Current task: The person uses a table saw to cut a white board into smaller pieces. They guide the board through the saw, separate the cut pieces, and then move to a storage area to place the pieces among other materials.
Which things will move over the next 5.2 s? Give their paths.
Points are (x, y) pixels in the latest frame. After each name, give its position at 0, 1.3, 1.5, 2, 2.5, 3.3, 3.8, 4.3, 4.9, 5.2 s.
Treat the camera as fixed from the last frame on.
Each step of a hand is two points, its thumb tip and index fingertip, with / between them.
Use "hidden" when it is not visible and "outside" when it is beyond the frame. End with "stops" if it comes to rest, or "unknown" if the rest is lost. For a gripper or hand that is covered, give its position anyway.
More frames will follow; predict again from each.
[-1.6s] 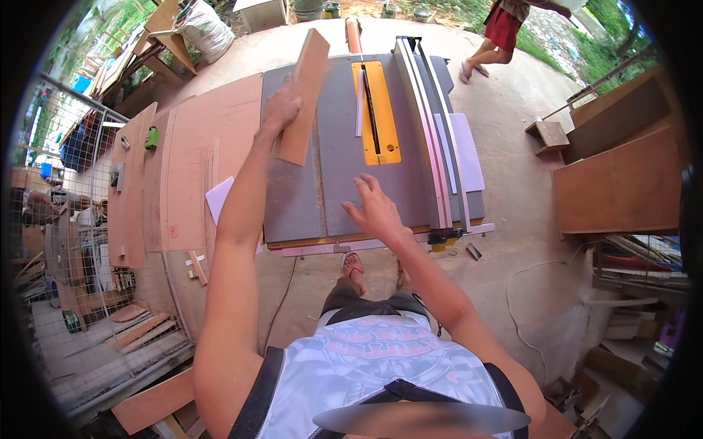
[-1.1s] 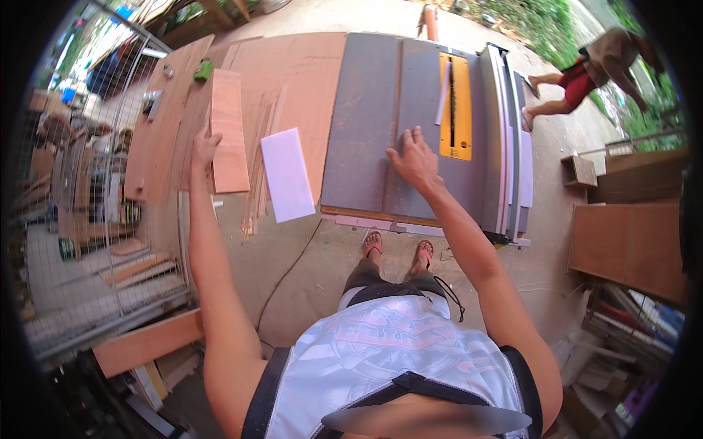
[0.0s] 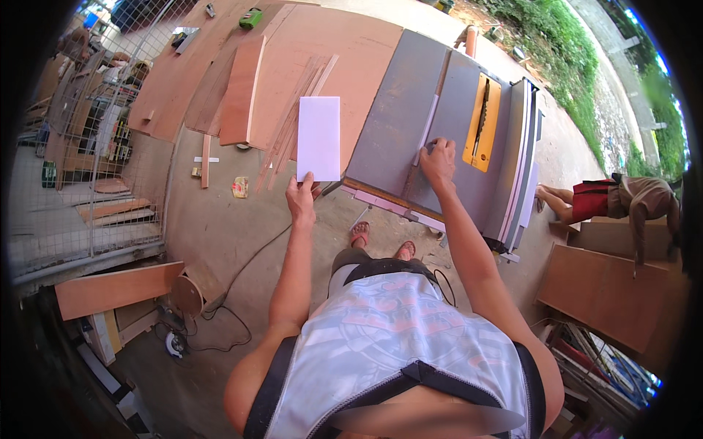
thin white offcut strip: (427, 126) (394, 62) (375, 62) stops
white rectangular board: (319, 138) (332, 141) (376, 141) (495, 201) (529, 226) (568, 239) (549, 262) (487, 235) (453, 211) (457, 206)
white rectangular board: (531, 194) (531, 194) (531, 194) (531, 194) (513, 184) (537, 216) (506, 225) (471, 202) (480, 218) (488, 214)
left hand: (308, 172)/(307, 174) (314, 185)/(311, 185) (346, 192)/(341, 186) (456, 239)/(454, 204) (491, 240)/(477, 204) (530, 252)/(521, 206) (502, 264)/(491, 233) (442, 229)/(431, 213) (462, 243)/(437, 210) (467, 245)/(438, 213)
right hand: (423, 150)/(435, 143) (403, 45)/(437, 39) (382, 136)/(392, 113) (482, 205)/(478, 176) (510, 204)/(519, 207) (521, 265)/(532, 250) (503, 273)/(496, 246) (466, 242)/(463, 224) (489, 242)/(474, 227) (499, 238)/(480, 226)

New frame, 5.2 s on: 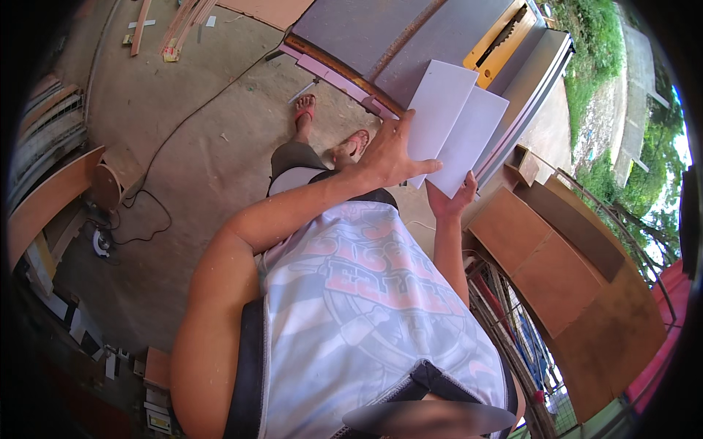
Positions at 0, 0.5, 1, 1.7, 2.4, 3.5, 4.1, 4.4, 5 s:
white rectangular board: (438, 115) (434, 119) (409, 103) (408, 99) (423, 45) (338, 49) (532, 75) (568, 88) (587, 40)
white rectangular board: (470, 139) (468, 140) (452, 132) (430, 119) (445, 66) (357, 59) (565, 101) (590, 104) (603, 48)
left hand: (436, 167)/(407, 113) (433, 165)/(409, 112) (431, 159)/(411, 106) (418, 156)/(411, 117) (435, 103)/(466, 57) (358, 109)/(318, 77) (578, 163)/(563, 115) (592, 140)/(580, 103) (614, 72)/(598, 48)
right hand: (473, 172)/(452, 147) (471, 173)/(453, 147) (461, 166)/(442, 141) (422, 146)/(414, 137) (464, 186)/(474, 164) (527, 218)/(524, 211) (609, 144)/(609, 104) (618, 112)/(608, 81) (621, 42)/(610, 25)

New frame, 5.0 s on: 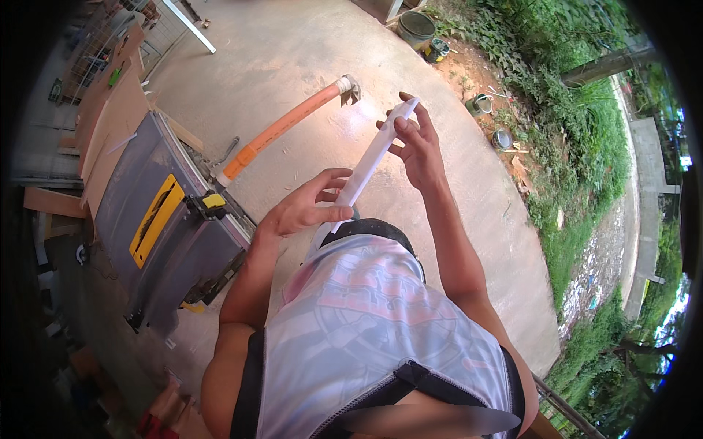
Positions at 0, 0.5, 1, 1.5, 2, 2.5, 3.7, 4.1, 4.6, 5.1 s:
white rectangular board: (368, 165) (374, 56) outside outside outside outside (128, 115) (128, 115) hidden hidden
white rectangular board: (370, 166) (376, 56) outside outside outside outside (128, 114) (128, 114) hidden hidden
left hand: (352, 214)/(349, 173) (369, 84)/(365, 77) (382, 15)/(368, 6) outside outside outside (184, 87)/(187, 98) (223, 27)/(226, 31) (198, 2)/(198, 7) outside
right hand: (398, 114)/(402, 94) (385, 22)/(383, 19) outside outside outside outside outside outside outside outside

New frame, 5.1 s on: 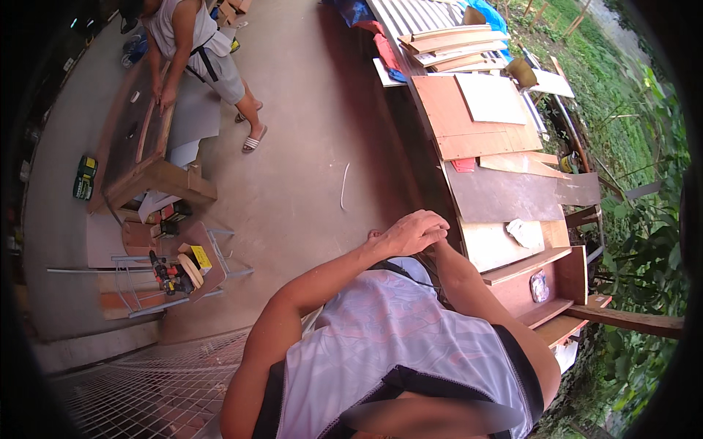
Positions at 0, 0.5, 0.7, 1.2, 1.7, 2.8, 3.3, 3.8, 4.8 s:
left hand: (443, 233)/(445, 226) (308, 83)/(306, 88) (289, 94)/(284, 97) (310, 33)/(311, 35) (272, 39)/(269, 42) outside outside outside outside
right hand: (413, 229)/(419, 232) (323, 95)/(326, 99) (327, 69)/(331, 73) (257, 18)/(253, 19) outside/(278, 0) outside outside outside outside

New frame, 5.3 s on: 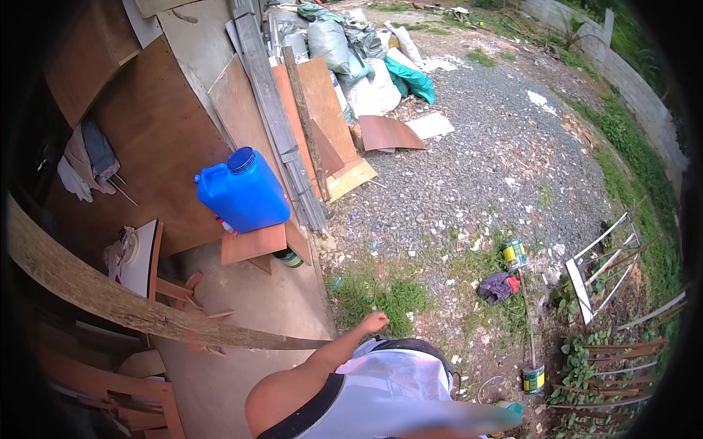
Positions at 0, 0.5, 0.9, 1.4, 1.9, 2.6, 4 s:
bundle of metal channels: (275, 121) (275, 121) (275, 121) (275, 121) (275, 121) (275, 121) (279, 79)
left hand: (389, 321)/(387, 324) (387, 281)/(387, 288) (396, 288)/(391, 288) (339, 188)/(340, 192) (387, 171)/(390, 179) (383, 168)/(385, 173) (291, 133)/(285, 141)
right hand: (449, 390)/(444, 393) (508, 271)/(507, 274) (477, 177)/(477, 181) (447, 162)/(448, 167) (373, 95)/(375, 99) (356, 129)/(358, 134) (296, 93)/(292, 102)

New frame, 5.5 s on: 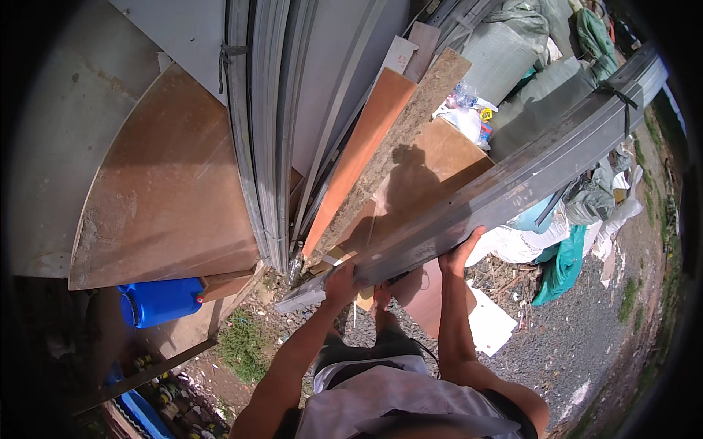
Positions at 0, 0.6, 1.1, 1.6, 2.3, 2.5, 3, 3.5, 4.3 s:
bundle of metal channels: (489, 200) (422, 171) (387, 194) (399, 162) stops
bundle of metal channels: (242, 121) (242, 121) (242, 121) (251, 81) (241, 160) (237, 197) (294, 195) (386, 143) (439, 97)
left hand: (367, 284)/(352, 267) (345, 256)/(345, 253) (260, 189)/(228, 183) (262, 170)/(246, 167) (265, 236)/(243, 229) (270, 246)/(243, 229) (318, 251)/(288, 229) (318, 218)/(298, 201) (291, 174)/(256, 155)
right hand: (483, 227)/(463, 210) (415, 190)/(427, 203) (410, 189)/(423, 196) (272, 114)/(304, 98) (220, 211)/(248, 170) (213, 225)/(228, 208) (281, 172)/(294, 168) (390, 148)/(415, 143) (268, 108)/(307, 91)

